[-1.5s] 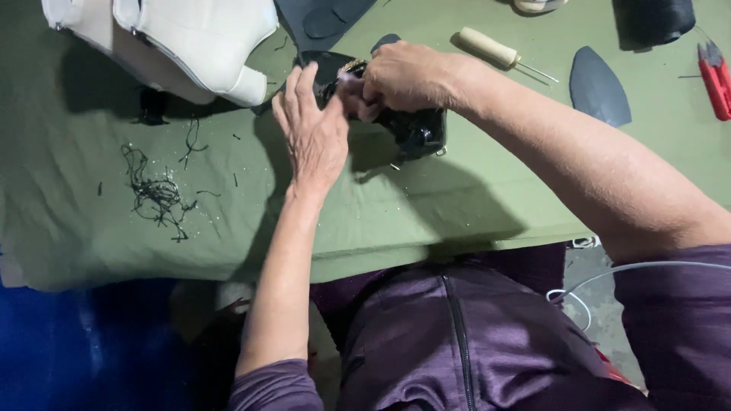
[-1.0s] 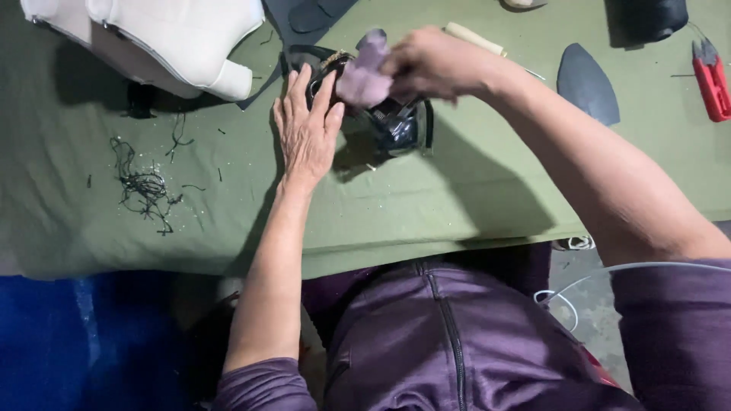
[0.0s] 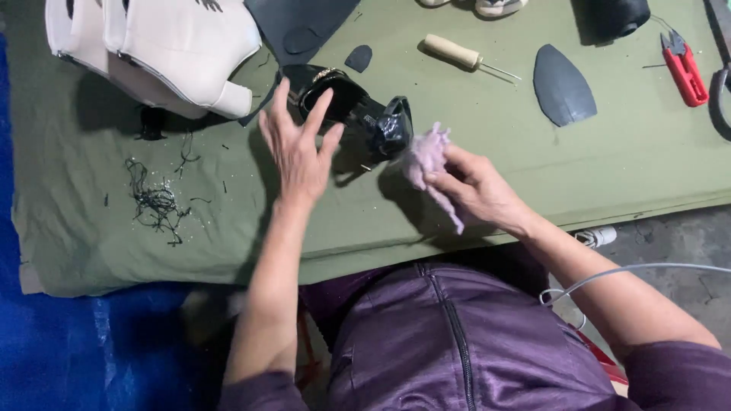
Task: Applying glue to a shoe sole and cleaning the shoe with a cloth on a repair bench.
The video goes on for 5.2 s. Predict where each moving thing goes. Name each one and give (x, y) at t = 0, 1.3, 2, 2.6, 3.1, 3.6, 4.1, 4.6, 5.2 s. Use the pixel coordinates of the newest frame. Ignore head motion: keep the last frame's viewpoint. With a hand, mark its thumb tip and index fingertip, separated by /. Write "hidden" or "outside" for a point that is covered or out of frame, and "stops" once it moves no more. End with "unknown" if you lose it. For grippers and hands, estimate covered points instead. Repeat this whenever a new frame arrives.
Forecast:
pink cloth: (428, 166) (373, 176) (307, 129) (331, 143) (390, 55) (375, 88) (375, 87) (387, 124) (348, 14)
glossy black high-heeled shoe: (352, 107) (337, 107) (336, 103) (336, 101) (336, 101) (343, 105) (342, 103) (349, 117) (358, 115)
left hand: (342, 124)/(331, 91) (383, 191)/(385, 182) (309, 139)/(312, 139) (327, 171)/(322, 153) (309, 128)/(273, 112) (314, 104)/(277, 99) (314, 91)/(307, 100) (314, 104)/(317, 70) (329, 96)/(313, 48)
right hand: (421, 177)/(428, 175) (378, 155)/(366, 120) (379, 155)/(367, 117) (383, 143)/(370, 72) (411, 37)/(409, 12) (379, 89)/(370, 94) (383, 91)/(371, 95) (387, 128)/(384, 135) (381, 41)/(365, 30)

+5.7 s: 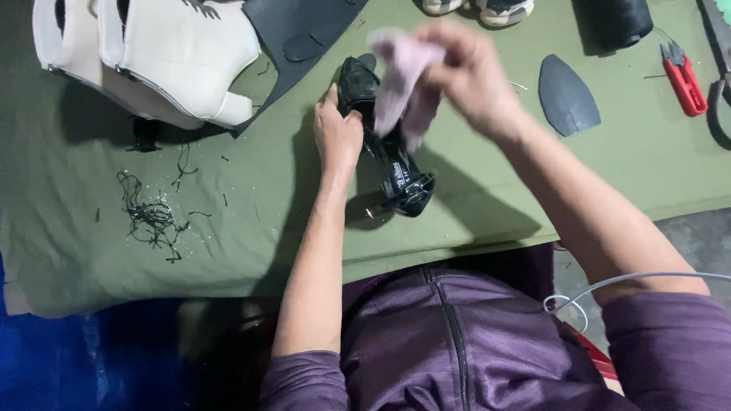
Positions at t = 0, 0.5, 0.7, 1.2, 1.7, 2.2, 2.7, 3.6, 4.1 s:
pink cloth: (404, 78) (360, 130) (358, 130) (354, 132) (358, 134) (370, 131) (381, 91) (318, 92) (361, 165)
glossy black high-heeled shoe: (386, 143) (385, 159) (382, 158) (391, 182) (389, 179) (389, 167) (377, 152) (378, 139) (379, 140)
left hand: (351, 114)/(330, 87) (355, 98)/(332, 82) (351, 95)/(333, 82) (351, 99)/(335, 83) (350, 100)/(333, 84) (353, 97)/(334, 84) (332, 90)/(315, 63) (328, 104)/(335, 104) (371, 171)/(363, 189)
right hand: (424, 77)/(411, 49) (369, 130)/(391, 122) (359, 116)/(362, 112) (353, 181)/(361, 113) (360, 149)/(350, 113) (375, 155)/(347, 133) (392, 70)/(384, 73) (388, 110)/(383, 81) (392, 111)/(385, 78)

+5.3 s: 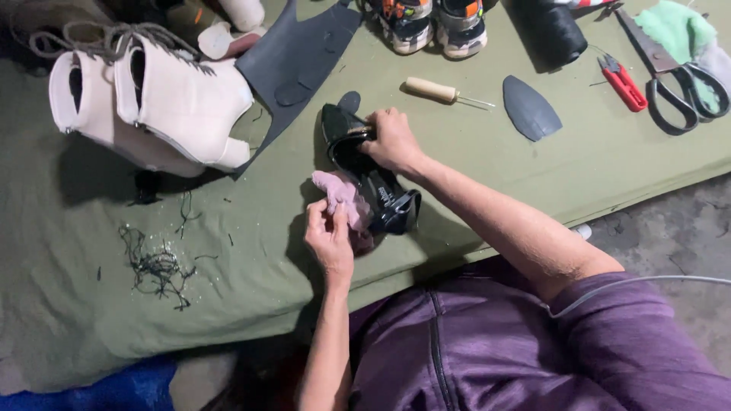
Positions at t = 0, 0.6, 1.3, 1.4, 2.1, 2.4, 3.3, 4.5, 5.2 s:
glossy black high-heeled shoe: (368, 169) (368, 169) (368, 171) (380, 168) (438, 178) (430, 193) (431, 190) (413, 201) (384, 183)
left hand: (340, 205)/(332, 205) (340, 201)/(333, 200) (339, 203)/(333, 202) (340, 205)/(333, 202) (397, 182)/(412, 187) (378, 202)/(389, 201) (408, 187)/(395, 165) (340, 167)/(342, 151) (392, 157)/(315, 136)
right hand: (362, 149)/(369, 123) (360, 150)/(363, 128) (365, 147)/(366, 124) (379, 142)/(374, 116) (430, 166)/(415, 129) (428, 180)/(402, 132) (422, 186)/(402, 138) (412, 199)/(403, 156) (405, 202)/(390, 159)

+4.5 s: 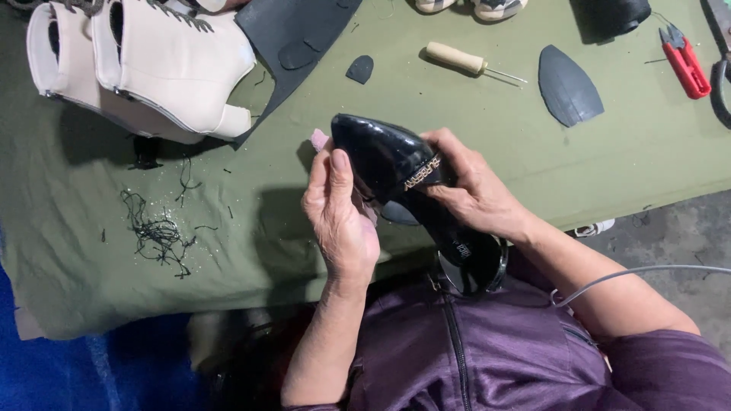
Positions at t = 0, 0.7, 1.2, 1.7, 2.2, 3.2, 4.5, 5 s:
glossy black high-heeled shoe: (420, 194) (390, 172) (393, 172) (396, 172) (399, 165) (433, 178) (432, 175) (404, 177)
left hand: (339, 155)/(343, 135) (398, 147)/(312, 116) (340, 148)/(316, 114) (326, 146)/(321, 126) (330, 132)/(322, 124) (354, 152)/(358, 119) (445, 162)/(372, 110) (382, 157)/(351, 124)
right hand: (420, 190)/(414, 141) (413, 191)/(399, 145) (374, 199)/(369, 134) (379, 203)/(372, 133) (408, 179)/(403, 132) (425, 170)/(420, 156) (418, 161)/(411, 134) (398, 171)/(403, 137)

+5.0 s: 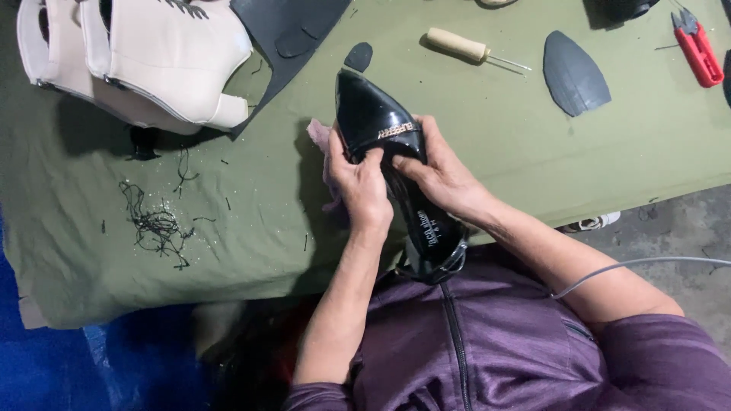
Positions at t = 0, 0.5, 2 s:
glossy black high-heeled shoe: (400, 169) (362, 191) (406, 199)
left hand: (378, 149)/(345, 114) (307, 131)/(360, 102) (386, 131)/(394, 109)
right hand: (393, 163)/(398, 128) (419, 156)/(393, 124) (425, 143)/(402, 123)

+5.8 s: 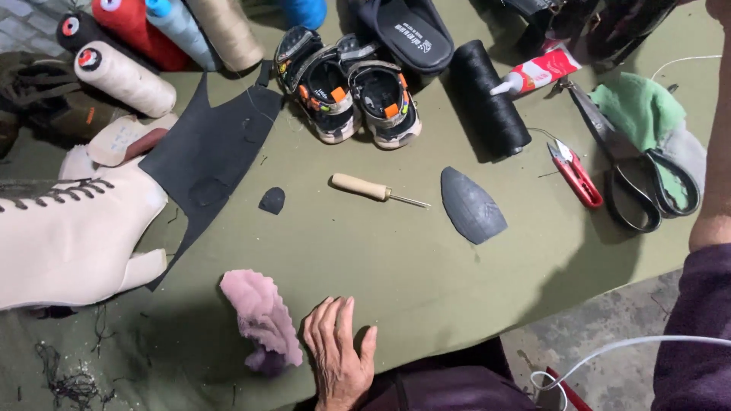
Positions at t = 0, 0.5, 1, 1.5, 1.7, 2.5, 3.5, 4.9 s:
navy slip-on mule shoe: (409, 30) (409, 30) (402, 35) (425, 135) (384, 224) (352, 303) (330, 297) (329, 293)
wooden-handled awl: (372, 190) (372, 190) (372, 190) (372, 190) (372, 190) (372, 190) (372, 190) (409, 192)
left hand: (373, 331)/(349, 302) (367, 331)/(343, 303) (359, 342)/(335, 320) (350, 348)/(328, 321) (323, 346)/(310, 283) (342, 317)/(280, 274) (286, 271)/(298, 264) (315, 294)/(265, 260)

